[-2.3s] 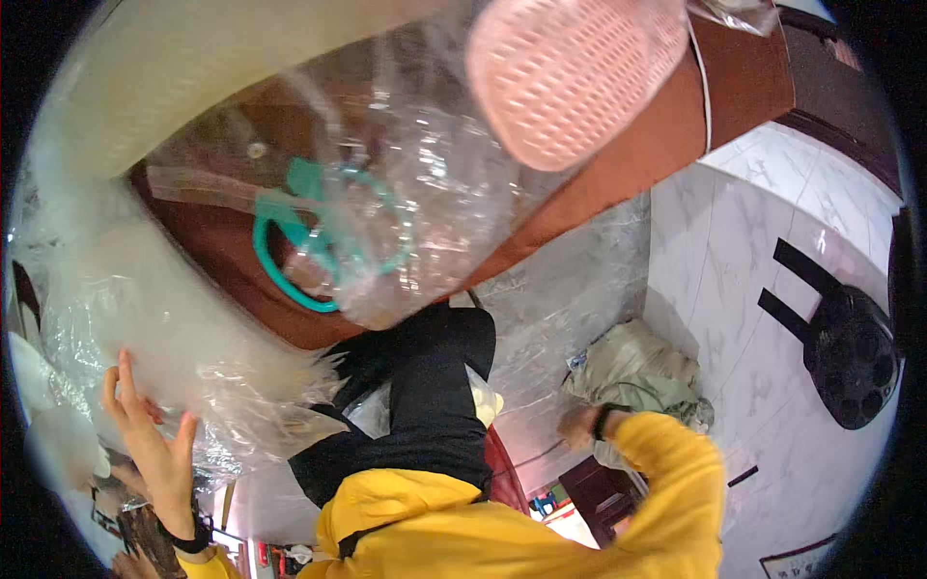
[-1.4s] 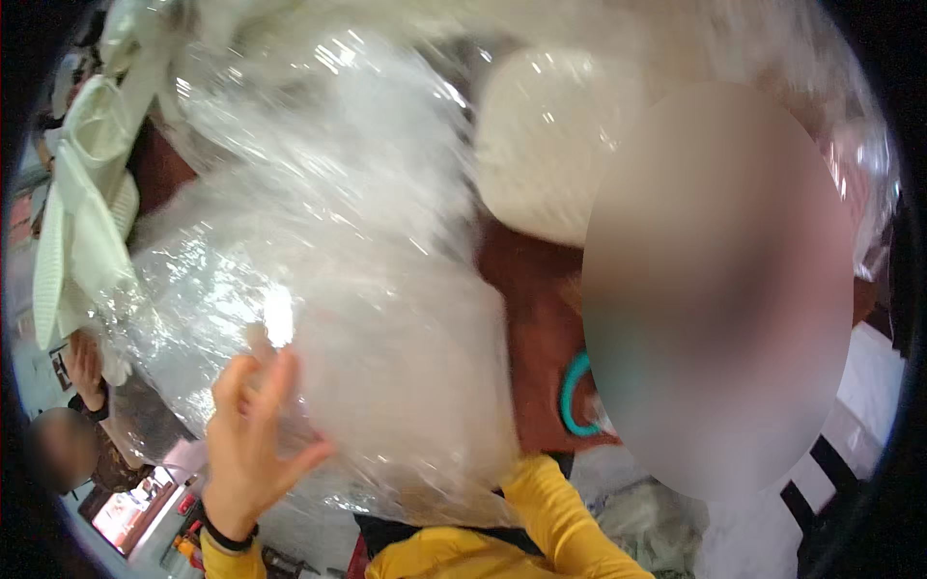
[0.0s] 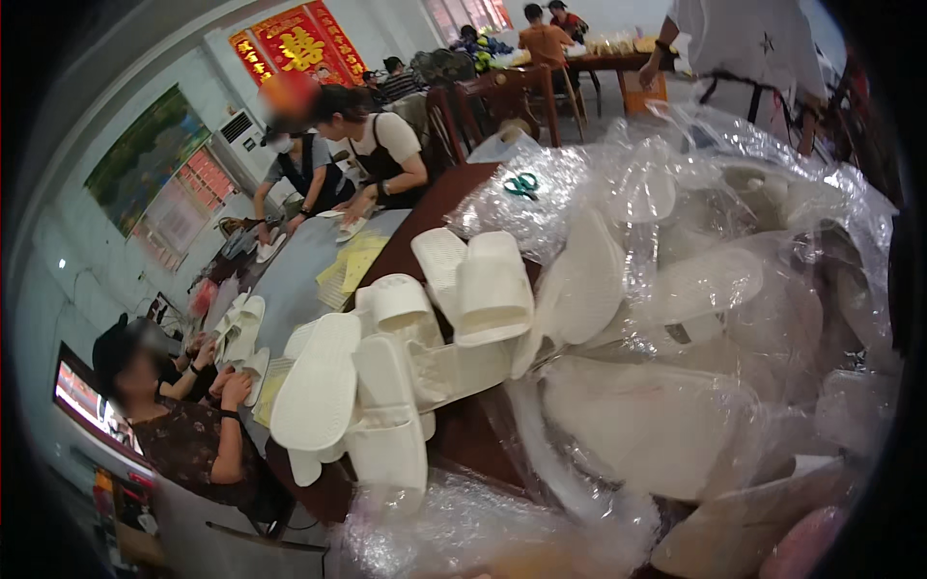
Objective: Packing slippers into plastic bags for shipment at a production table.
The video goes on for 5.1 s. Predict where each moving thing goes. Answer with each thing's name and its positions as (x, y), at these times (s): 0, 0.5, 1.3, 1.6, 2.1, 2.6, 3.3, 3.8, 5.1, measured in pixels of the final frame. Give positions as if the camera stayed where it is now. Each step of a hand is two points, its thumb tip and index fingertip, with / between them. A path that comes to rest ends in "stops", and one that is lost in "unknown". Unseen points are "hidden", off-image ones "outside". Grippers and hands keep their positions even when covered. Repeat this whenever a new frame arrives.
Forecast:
left hand: outside outside/(526, 571) outside outside/(517, 573) outside outside/(523, 573) outside/(522, 578) outside outside/(554, 549)
right hand: (499, 538)/(496, 522) outside/(549, 573) outside outside outside outside outside outside (654, 462)/(657, 456)

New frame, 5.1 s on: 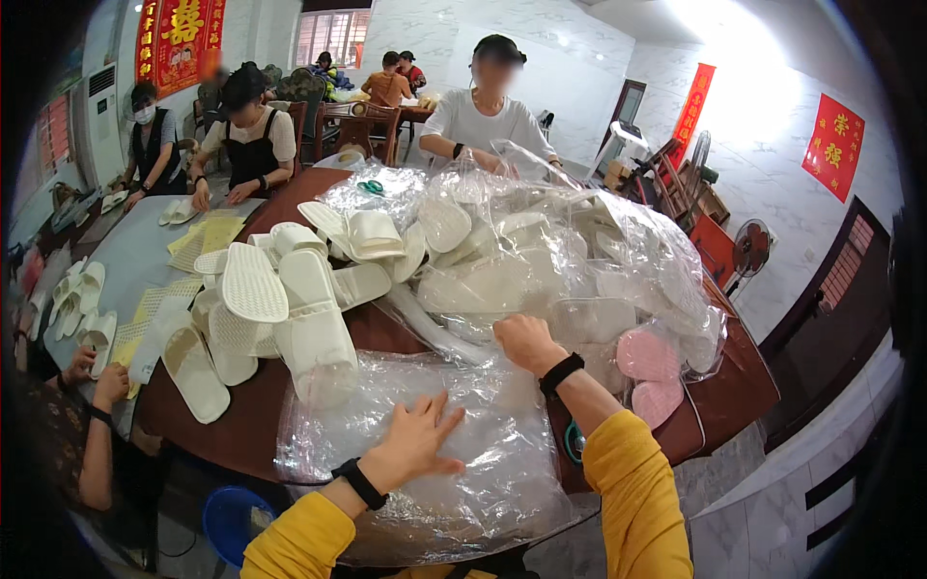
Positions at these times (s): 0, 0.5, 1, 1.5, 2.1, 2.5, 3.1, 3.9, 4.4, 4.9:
pair of white slippers tied with string: (285, 301) (285, 301) (285, 301) (281, 297) (242, 243) (250, 196) (410, 376) (405, 443) stops
left hand: (459, 467)/(463, 411) (463, 464)/(468, 409) (338, 376)/(344, 339) (261, 331)/(282, 315) (201, 197)/(209, 149) (127, 158)/(134, 112) unknown
right hand: (502, 330)/(503, 328) (483, 319)/(471, 307) (489, 464)/(472, 419) outside (389, 492)/(354, 461) (380, 479)/(370, 407) (465, 424)/(523, 331) (403, 517)/(403, 476) (446, 518)/(447, 467) (530, 437)/(530, 419)

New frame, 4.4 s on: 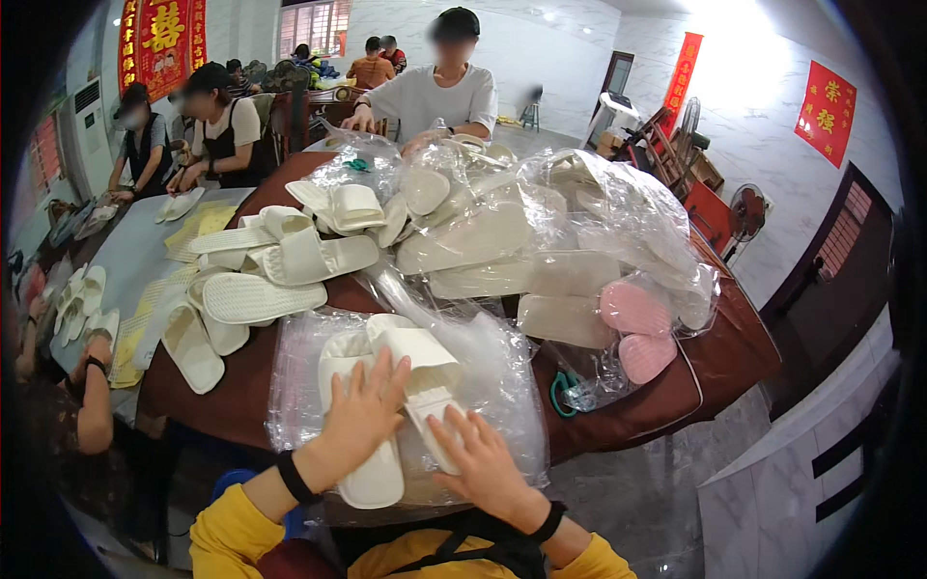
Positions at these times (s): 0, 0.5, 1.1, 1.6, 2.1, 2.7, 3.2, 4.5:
left hand: (397, 416)/(409, 362) (359, 392)/(400, 359) (394, 400)/(425, 375) (388, 399)/(416, 372) (524, 560)/(541, 545) (427, 490)/(423, 484) (428, 492)/(429, 483) (429, 435)/(386, 386)
right hand: (435, 476)/(432, 420) (518, 391)/(518, 374) (536, 365)/(535, 363) (778, 523)/(769, 526) (734, 533)/(714, 540) (552, 419)/(554, 397) (592, 404)/(584, 396) (432, 401)/(429, 380)

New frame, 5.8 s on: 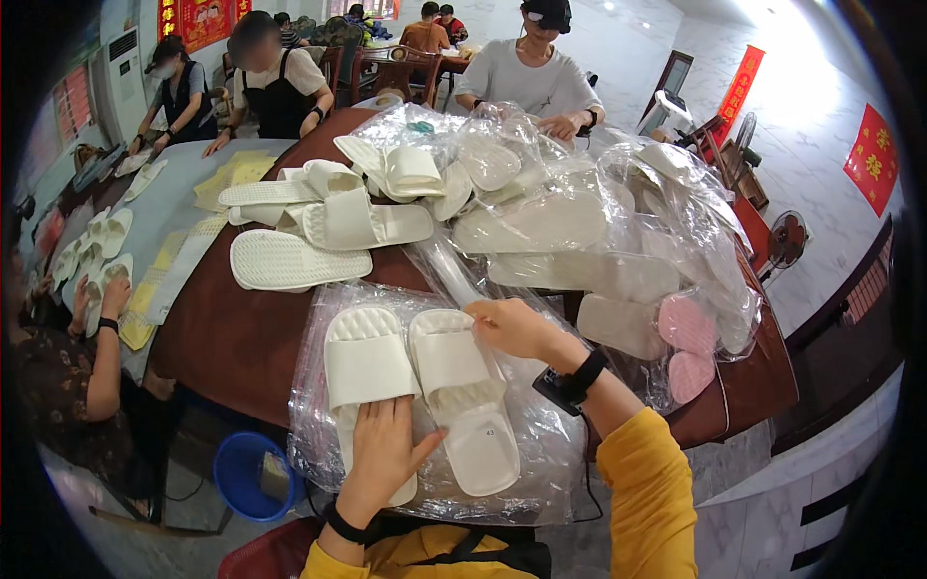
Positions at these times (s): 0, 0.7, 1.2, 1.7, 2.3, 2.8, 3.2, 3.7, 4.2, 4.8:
left hand: (442, 430)/(407, 386) (445, 418)/(414, 385) (440, 413)/(414, 382) (445, 410)/(417, 384) (448, 412)/(418, 385) (433, 424)/(410, 383) (351, 396)/(366, 341) (404, 317)/(409, 311) (410, 326)/(414, 332) (410, 327)/(414, 332)
right hand: (479, 328)/(471, 316) (480, 309)/(485, 311) (473, 320)/(474, 314) (478, 311)/(478, 305) (400, 333)/(380, 320) (422, 325)/(415, 306) (412, 336)/(410, 312) (419, 340)/(418, 305) (436, 324)/(430, 314) (433, 320)/(422, 315)

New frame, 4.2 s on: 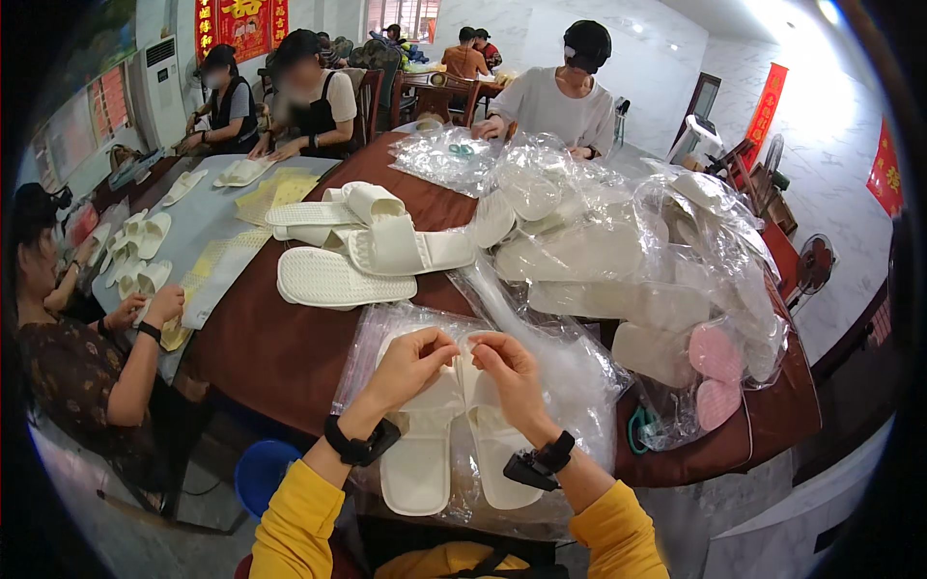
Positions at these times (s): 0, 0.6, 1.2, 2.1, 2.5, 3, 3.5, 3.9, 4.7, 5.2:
pair of white slippers tied with string: (461, 414) (461, 416) (462, 417) (462, 405) (374, 358) (285, 305) (261, 326) stops
pair of pink slippers: (716, 373) (716, 373) (716, 373) (716, 373) (716, 373) (716, 373) (716, 373) (720, 374) (564, 380) (473, 453)
clear plastic bag: (684, 402) (684, 402) (684, 402) (684, 402) (684, 402) (684, 402) (684, 402) (724, 379) (664, 337) (474, 422)
left hand: (454, 350)/(457, 357) (454, 351)/(457, 356) (452, 355)/(457, 362) (401, 293)/(405, 302) (275, 245)/(280, 251) (273, 303)/(278, 267) (397, 365)/(447, 307) (451, 417)/(482, 392) (424, 427)/(434, 402) (410, 375)/(401, 338)
right hand: (480, 350)/(474, 340) (477, 346)/(466, 341) (467, 353)/(467, 349) (503, 458)/(494, 447) (525, 441)/(523, 419) (661, 414)/(682, 390) (681, 415)/(693, 390) (746, 387)/(743, 378) (782, 267)/(737, 236) (542, 282)/(532, 268)

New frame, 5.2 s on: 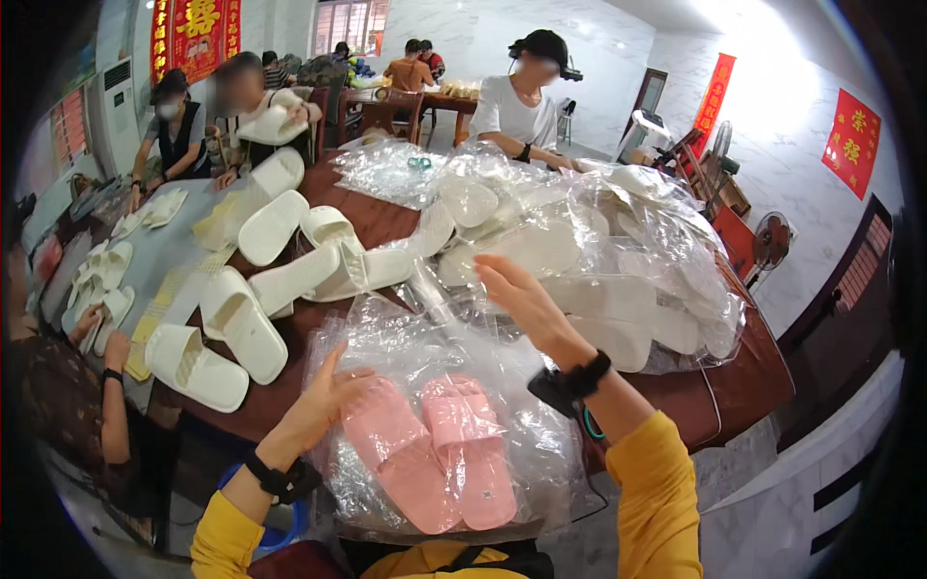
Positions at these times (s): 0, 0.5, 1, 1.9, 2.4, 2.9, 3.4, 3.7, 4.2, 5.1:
pair of pink slippers: (430, 449) (424, 417) (435, 377) (482, 434) (466, 404) (464, 404) (466, 404) (471, 405) (345, 384) (494, 416)
clear plastic bag: (427, 420) (416, 388) (432, 353) (453, 432) (437, 424) (429, 425) (441, 426) (454, 429) (443, 425) (436, 441)
left hand: (362, 380)/(352, 347) (356, 372)/(350, 347) (348, 346)/(343, 323) (356, 452)/(331, 384) (347, 364)/(349, 337) (348, 417)/(321, 404) (413, 435)/(420, 366) (435, 435)/(446, 394) (294, 389)/(291, 379) (434, 374)/(489, 343)
right hand: (477, 282)/(468, 270) (505, 492)/(516, 457) (529, 403)/(520, 394) (566, 386)/(563, 360) (529, 374)/(539, 348) (535, 374)/(541, 347) (534, 375)/(538, 349) (534, 377)/(539, 351) (525, 384)/(532, 351) (524, 391)/(529, 358)

